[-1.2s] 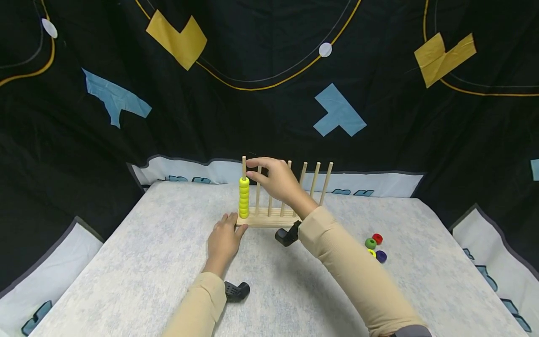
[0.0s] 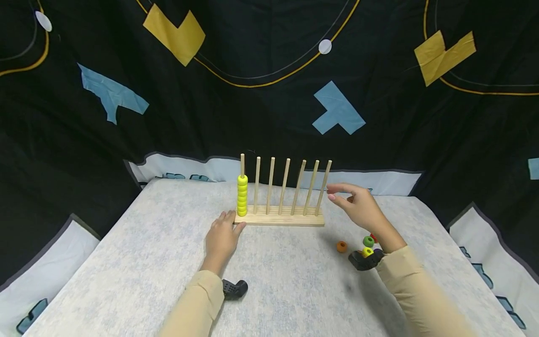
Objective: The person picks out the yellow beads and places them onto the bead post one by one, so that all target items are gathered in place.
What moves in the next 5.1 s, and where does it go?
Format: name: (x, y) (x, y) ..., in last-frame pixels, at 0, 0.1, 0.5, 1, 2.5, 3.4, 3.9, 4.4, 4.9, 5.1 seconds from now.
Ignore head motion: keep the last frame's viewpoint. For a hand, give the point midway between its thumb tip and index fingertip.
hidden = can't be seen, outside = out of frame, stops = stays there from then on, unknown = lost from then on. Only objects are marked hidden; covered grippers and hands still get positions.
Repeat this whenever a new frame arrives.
yellow bead: (367, 252) (367, 252) (367, 252) (367, 252) (359, 236) (300, 209) (290, 181) (283, 155) (263, 148) (253, 149)
right hand: (320, 192) (330, 192) (357, 199) (363, 220) (349, 232) (292, 207) (282, 180) (276, 152) (256, 146) (247, 146)

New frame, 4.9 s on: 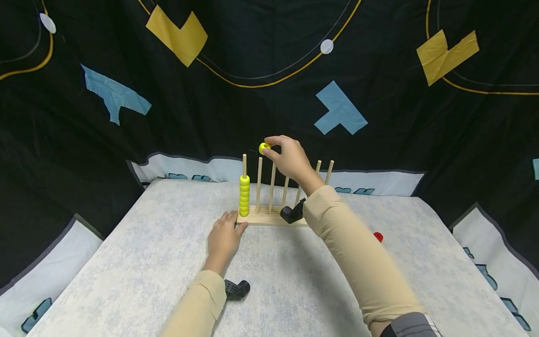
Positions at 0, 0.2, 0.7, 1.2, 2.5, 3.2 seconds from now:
yellow bead: (264, 148) (255, 149) (244, 152) (243, 160) (245, 173) (245, 173)
right hand: (257, 146) (248, 147) (239, 151) (237, 158) (253, 200) (272, 223)

